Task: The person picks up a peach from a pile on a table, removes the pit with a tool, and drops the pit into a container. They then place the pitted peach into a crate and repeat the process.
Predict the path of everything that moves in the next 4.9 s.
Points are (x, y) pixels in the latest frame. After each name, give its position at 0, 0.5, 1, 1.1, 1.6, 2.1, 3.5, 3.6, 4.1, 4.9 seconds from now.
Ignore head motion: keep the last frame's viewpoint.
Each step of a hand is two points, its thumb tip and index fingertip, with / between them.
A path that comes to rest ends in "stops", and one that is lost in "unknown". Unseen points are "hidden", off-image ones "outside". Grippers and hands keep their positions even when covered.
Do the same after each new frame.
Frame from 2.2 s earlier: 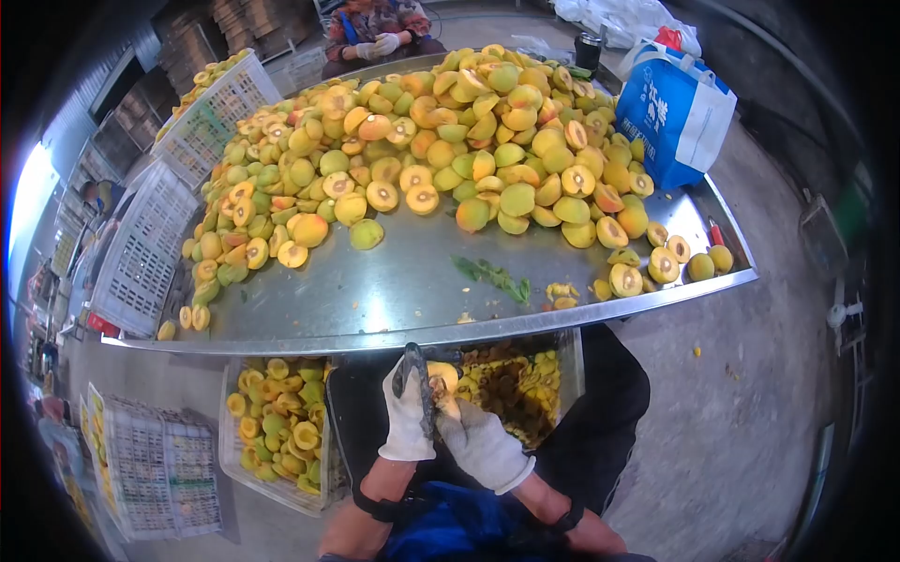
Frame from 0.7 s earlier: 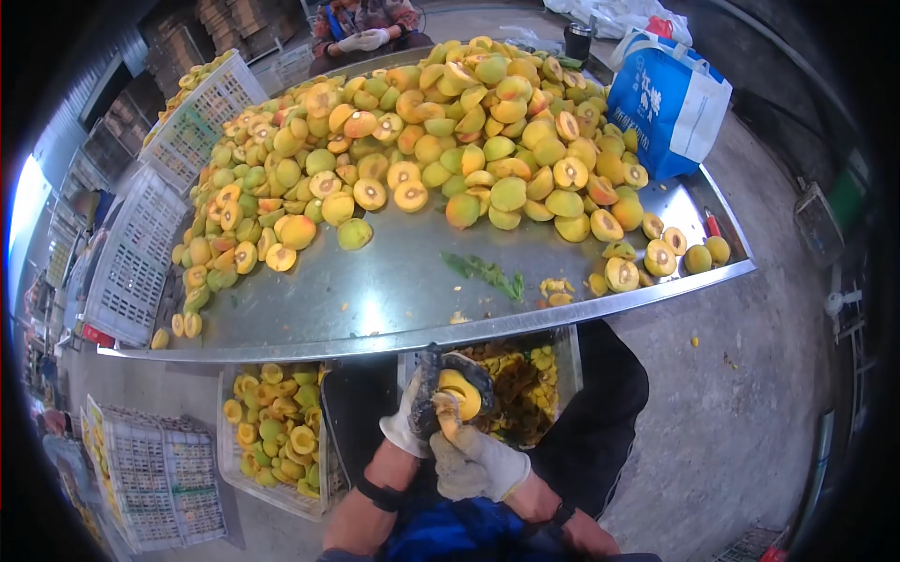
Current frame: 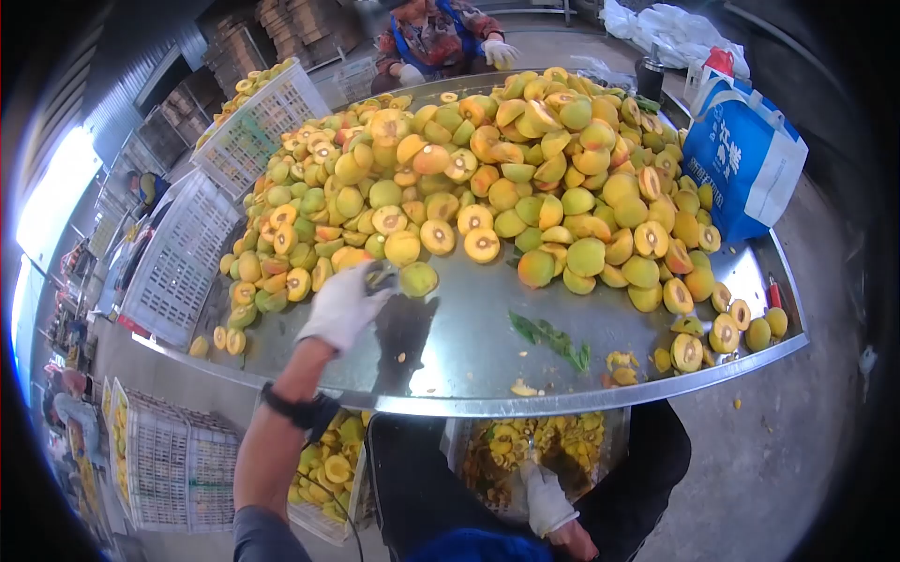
metal pitting tool: (532, 457) (510, 452) (504, 471) (503, 473) (505, 468) (506, 469) (499, 497) (502, 497) (544, 461) (516, 470)
green-skinned peach half: (418, 278) (429, 370) (495, 451) (496, 449) (497, 452) (501, 453) (516, 478) (521, 473) hidden hidden
yellow peach half: (336, 296) (336, 296) (336, 296) (336, 296) (336, 296) (336, 296) (336, 296) (336, 296) (336, 296) (337, 367)
left hand: (386, 293)/(374, 270) (413, 374)/(425, 340) (474, 447)/(499, 422) (475, 446)/(498, 427) (497, 459)/(511, 428) (490, 481)/(512, 415) (506, 469)/(527, 450) (503, 459)/(528, 444) (327, 448)/(319, 420) (341, 370)/(326, 336)
right hand: (528, 466)/(517, 478) (504, 482)/(501, 475) (496, 495)/(501, 483) (496, 497)/(500, 483) (501, 487)/(510, 475) (495, 495)/(496, 484) (504, 504)/(498, 534) (513, 503)/(506, 534) (547, 469)/(528, 492) (513, 485)/(503, 495)

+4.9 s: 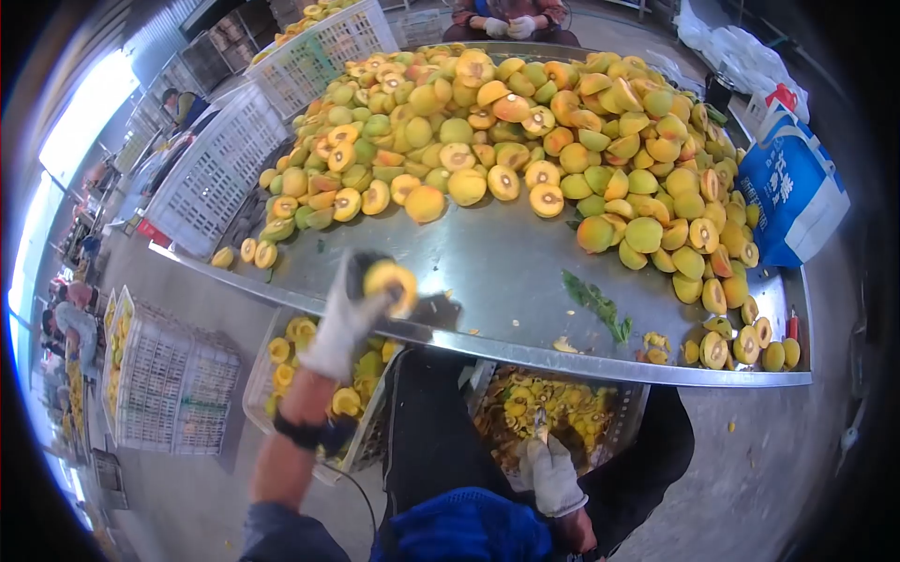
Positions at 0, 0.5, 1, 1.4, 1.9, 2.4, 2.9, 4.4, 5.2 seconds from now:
metal pitting tool: (541, 430) (516, 445) (514, 445) (519, 449) (546, 438) (554, 425) (560, 424) (535, 434) (537, 444)
yellow peach half: (390, 288) (509, 420) (514, 422) (528, 424) (507, 412) hidden hidden hidden hidden
orange-skinned peach half: (425, 204) (425, 204) (425, 204) (425, 204) (425, 204) (425, 204) (442, 236) (550, 411) (551, 424)
left hand: (393, 292)/(383, 254) (485, 396)/(511, 390) (504, 407)/(521, 404) (529, 408)/(540, 409) (485, 385)/(499, 375) (385, 241)/(379, 219) (435, 226)/(445, 207) (539, 405)/(555, 384) (539, 417)/(553, 390)
right hand: (536, 445)/(523, 454) (513, 458)/(514, 452) (509, 456)/(510, 452) (516, 458)/(503, 483) (554, 448)/(532, 476) (552, 435)/(542, 444) (551, 437)/(540, 446) (540, 443)/(517, 473) (548, 453)/(536, 486)

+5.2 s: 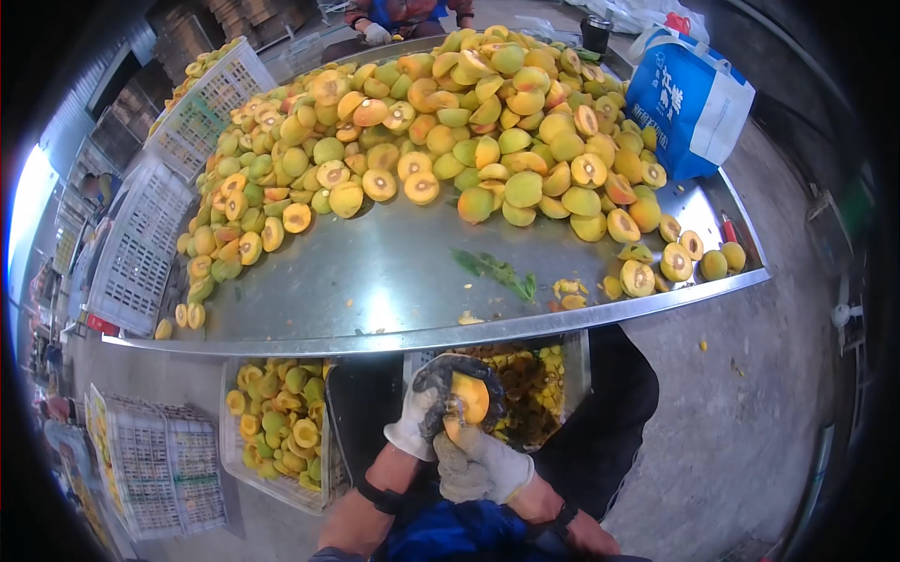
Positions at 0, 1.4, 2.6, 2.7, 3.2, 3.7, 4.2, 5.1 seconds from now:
metal pitting tool: (453, 420) (492, 407) (476, 405) (469, 407) (452, 412) (446, 425) (459, 438) (494, 393)
yellow peach half: (297, 218) hidden (352, 319) (389, 354) (443, 383) (443, 401) (459, 390) hidden
left hand: (449, 393)/(462, 365) (309, 227)/(294, 208) (334, 312)/(353, 286) (355, 342)/(390, 321) (421, 380)/(433, 359) (416, 396)/(453, 379) (421, 369)/(459, 364) (287, 244)/(267, 225)
right hand: (466, 427)/(470, 462) (490, 432)/(485, 409) (473, 418)/(467, 428) (463, 427)/(460, 428) (445, 427)/(450, 422) (446, 439)/(444, 465) (479, 442)/(473, 476) (493, 402)/(486, 416)

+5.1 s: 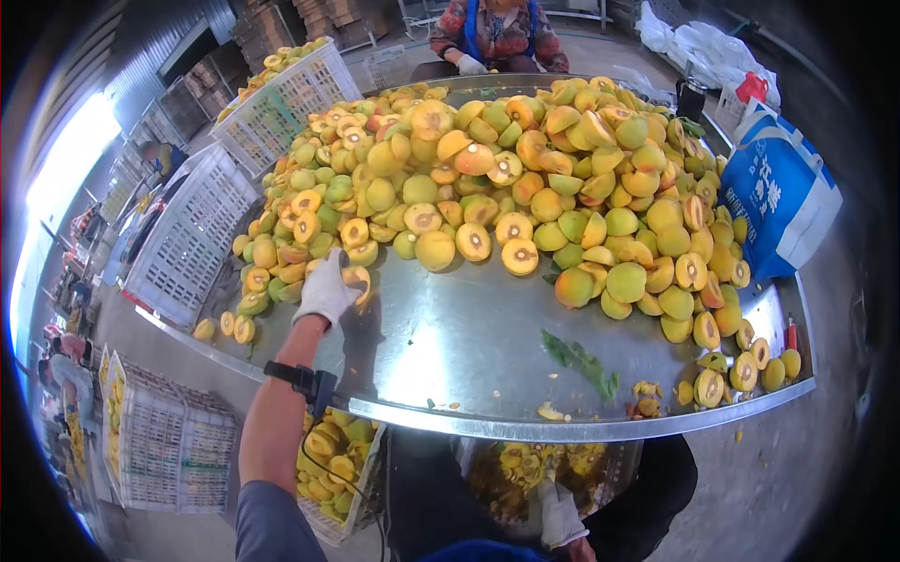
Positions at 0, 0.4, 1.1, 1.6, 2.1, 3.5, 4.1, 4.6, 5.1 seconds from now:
metal pitting tool: (548, 475) (504, 484) (510, 498) (498, 504) (501, 531) (550, 476) (522, 491) (501, 505) (501, 498)
yellow peach half: (357, 285) (429, 416) (512, 491) (501, 491) (522, 521) hidden hidden hidden hidden
yellow peach half: (309, 294) (309, 294) (309, 294) (309, 294) (309, 294) (317, 276) (326, 417) (480, 502) (495, 499)
left hand: (362, 287)/(341, 260) (427, 418)/(416, 377) (496, 492)/(502, 450) (475, 477)/(498, 459) (507, 522)/(537, 487) (323, 285)/(310, 261) (343, 411)/(336, 380) (474, 488)/(480, 458) (475, 483)/(491, 461)
right hand: (546, 484)/(535, 494) (495, 506)/(495, 492) (500, 510)/(498, 504) (492, 519)/(481, 528) (506, 538)/outside (545, 482)/(537, 490) (511, 503)/(504, 508) (490, 524)/(503, 517) (493, 518)/(500, 507)

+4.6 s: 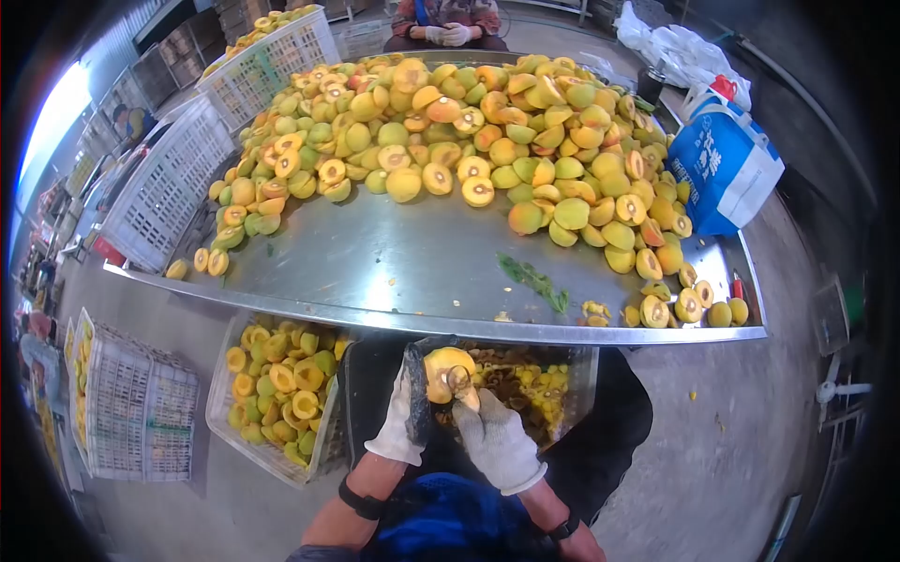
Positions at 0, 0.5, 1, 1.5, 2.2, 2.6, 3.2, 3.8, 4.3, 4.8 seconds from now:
metal pitting tool: (467, 395) (466, 400) (469, 394) (478, 401) (479, 401) (478, 402) (480, 401) stops
yellow peach half: (449, 374) (463, 375) (471, 368) (465, 372) (476, 373) (481, 373) (487, 370) (496, 368) stops
left hand: (442, 367)/(446, 343) (442, 364)/(455, 352) (452, 359)/(457, 341) (428, 353)/(447, 344) (452, 371)/(460, 352) (459, 369)/(465, 352) (485, 382)/(485, 353) (474, 366)/(494, 360) (487, 371)/(490, 356) (481, 376)/(485, 361)
right hand: (458, 414)/(469, 410) (460, 419)/(465, 412) (466, 403)/(462, 401) (471, 413)/(467, 412) (471, 417)/(463, 427) (469, 413)/(462, 424) (474, 414)/(467, 442) (480, 410)/(473, 441) (483, 404)/(474, 436) (479, 412)/(473, 438)

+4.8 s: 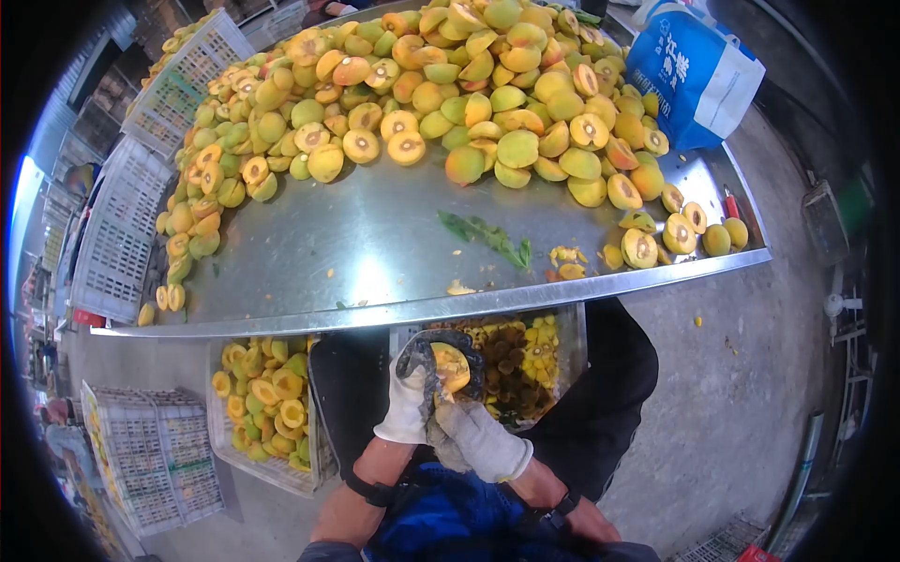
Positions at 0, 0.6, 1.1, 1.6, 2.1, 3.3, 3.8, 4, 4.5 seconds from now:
metal pitting tool: (446, 396) (493, 421) (472, 385) (491, 379) (485, 384) (438, 422) (472, 391) (482, 393) (469, 397)
yellow peach half: (449, 367) (432, 369) (443, 383) (421, 376) (429, 381) hidden hidden hidden hidden
left hand: (434, 367)/(443, 343) (381, 331)/(435, 330) (418, 358)/(427, 348) (391, 340)/(414, 340) (409, 358)/(412, 343) (433, 402)/(425, 386) (362, 395)/(353, 377) (289, 411)/(278, 402) (291, 422)/(286, 399)
right hand: (438, 410)/(441, 437) (503, 433)/(503, 467) (469, 402)/(476, 398) (495, 397)/(487, 406) (484, 405)/(492, 403) (436, 434)/(447, 427) (468, 394)/(463, 405) (476, 399)/(477, 408) (465, 406)/(474, 408)

